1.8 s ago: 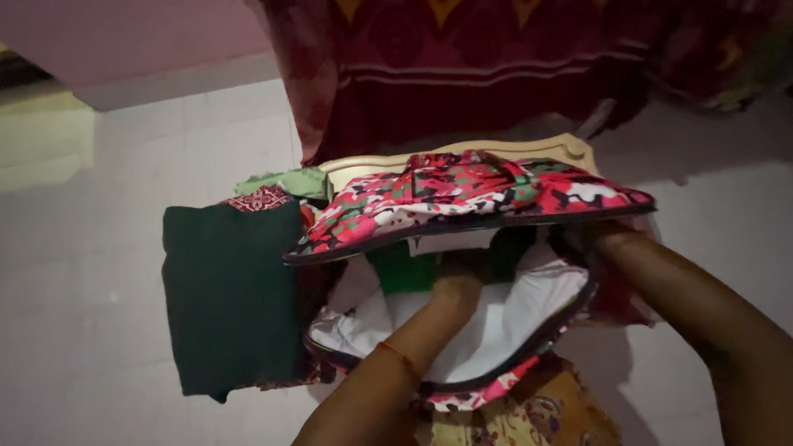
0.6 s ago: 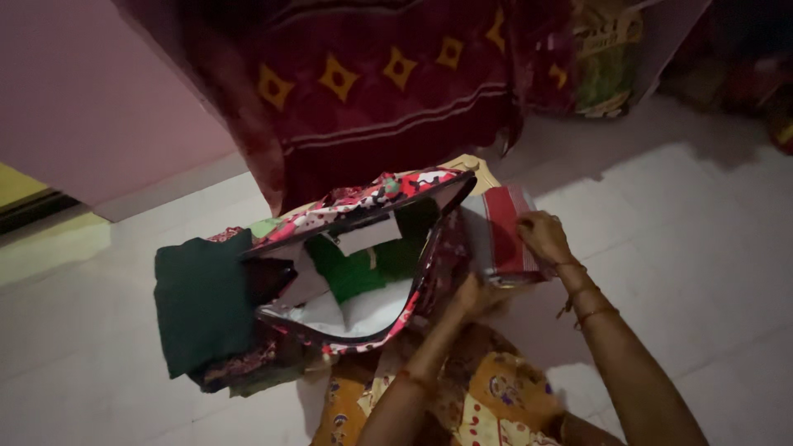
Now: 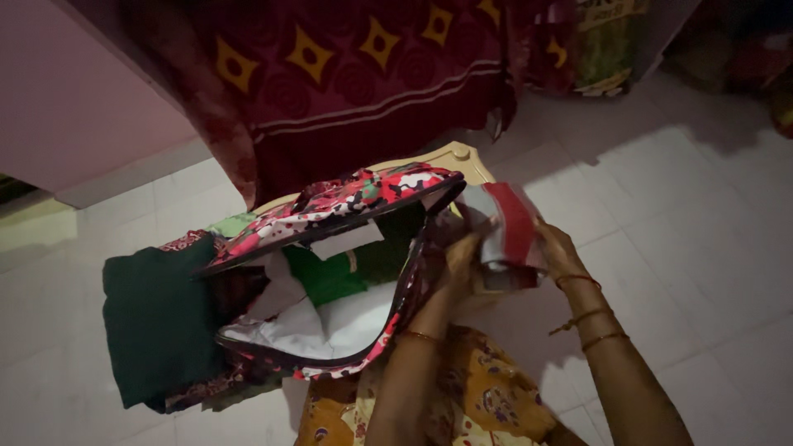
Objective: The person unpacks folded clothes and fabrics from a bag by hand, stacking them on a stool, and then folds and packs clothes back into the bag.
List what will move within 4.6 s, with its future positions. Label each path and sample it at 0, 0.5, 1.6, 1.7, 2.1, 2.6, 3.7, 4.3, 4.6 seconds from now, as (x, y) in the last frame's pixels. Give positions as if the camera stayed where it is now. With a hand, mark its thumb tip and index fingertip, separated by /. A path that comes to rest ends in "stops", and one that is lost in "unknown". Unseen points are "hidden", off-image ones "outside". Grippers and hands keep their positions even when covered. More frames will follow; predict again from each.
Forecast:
pink floral zippered bag: (332, 270) (332, 270) (332, 270) (332, 270) (405, 220) (378, 261) (372, 265) stops
red and grey striped towel: (506, 229) (498, 254) (421, 353) (392, 357) (304, 365) (387, 265) (406, 243) stops
left hand: (474, 240)/(489, 228) (476, 251)/(489, 245) (387, 324)/(408, 282) (354, 324)/(376, 285) (285, 321)/(309, 310) (374, 229)/(370, 243) (404, 251)/(395, 250) (434, 282)/(429, 280) (402, 235)/(383, 227)
right hand: (538, 223)/(532, 230) (539, 230)/(522, 230) (479, 267)/(452, 231) (455, 266)/(428, 242) (398, 296)/(402, 279) (431, 346)/(437, 328) (442, 334)/(436, 331) (459, 342)/(446, 339) (458, 338)/(454, 335)

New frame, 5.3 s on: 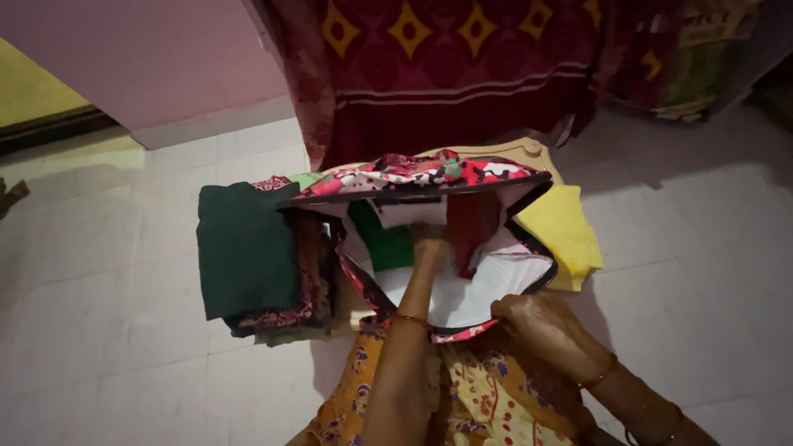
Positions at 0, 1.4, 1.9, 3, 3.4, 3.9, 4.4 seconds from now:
pink floral zippered bag: (428, 242) (417, 234) (414, 246) (418, 239) (413, 250) (369, 267) (369, 267)
folded yellow cloth: (564, 233) (564, 233) (564, 233) (563, 217) (625, 199) (422, 262) (385, 310)
left hand: (451, 230)/(439, 219) (468, 283)/(469, 276) (462, 300)/(470, 287) (479, 334)/(482, 319) (471, 317)/(475, 300) (446, 274)/(454, 260) (356, 271)/(362, 252)
right hand: (508, 317)/(502, 316) (540, 268)/(536, 255) (605, 208)/(599, 199) (536, 240)/(556, 225) (638, 213)/(638, 211) (456, 343)/(453, 285) (413, 379)/(398, 315)

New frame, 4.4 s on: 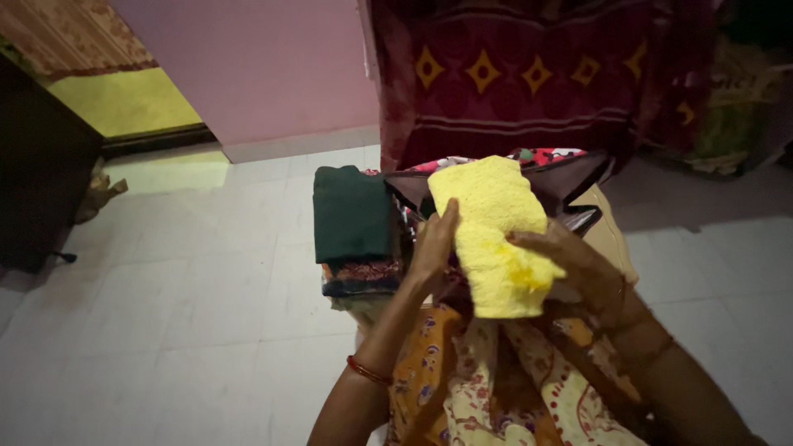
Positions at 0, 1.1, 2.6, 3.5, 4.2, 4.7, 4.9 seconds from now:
pink floral zippered bag: (551, 198) (495, 210) (512, 216) (512, 216) (512, 216) (510, 189) (502, 215)
folded yellow cloth: (496, 235) (461, 231) (451, 207) stops
folded dark green cloth: (352, 214) (352, 214) (364, 207) (361, 207) (432, 197) (514, 231) (507, 211)
left hand: (462, 219)/(462, 213) (449, 277)/(452, 275) (352, 206)/(316, 206) (344, 207)/(343, 204) (388, 173)/(402, 170) (475, 204)/(492, 213) (472, 185)/(486, 196)
right hand: (520, 281)/(511, 233) (466, 226)/(481, 201) (421, 206)/(420, 208) (379, 187)/(378, 197) (463, 164)/(448, 160) (524, 188)/(523, 179) (522, 169)/(515, 170)

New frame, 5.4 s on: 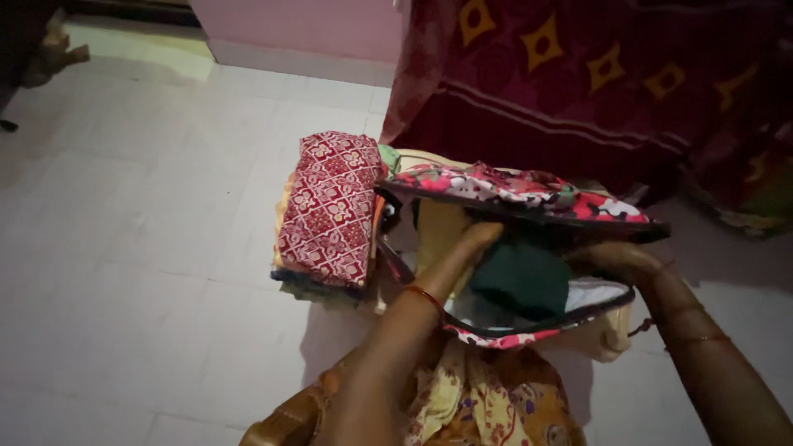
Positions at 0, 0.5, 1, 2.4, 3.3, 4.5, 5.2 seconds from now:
pink floral zippered bag: (514, 248) (511, 258) (505, 265) (529, 266) stops
folded dark green cloth: (520, 275) (522, 275) (519, 259) (544, 270) stops
red and white patterned cloth: (332, 208) (332, 208) (332, 208) (342, 210) (341, 201) (486, 316) (462, 252)
left hand: (523, 228)/(518, 221) (525, 257)/(525, 235) (536, 305)/(541, 294) (307, 237)/(285, 223) (309, 238)/(302, 225) (468, 306)/(484, 294) (454, 232)/(450, 238)
right hand: (558, 254)/(556, 254) (572, 251)/(573, 248) (573, 241)/(573, 233) (347, 296)/(358, 254) (343, 195)/(340, 194) (509, 393)/(529, 315) (489, 234)/(477, 237)

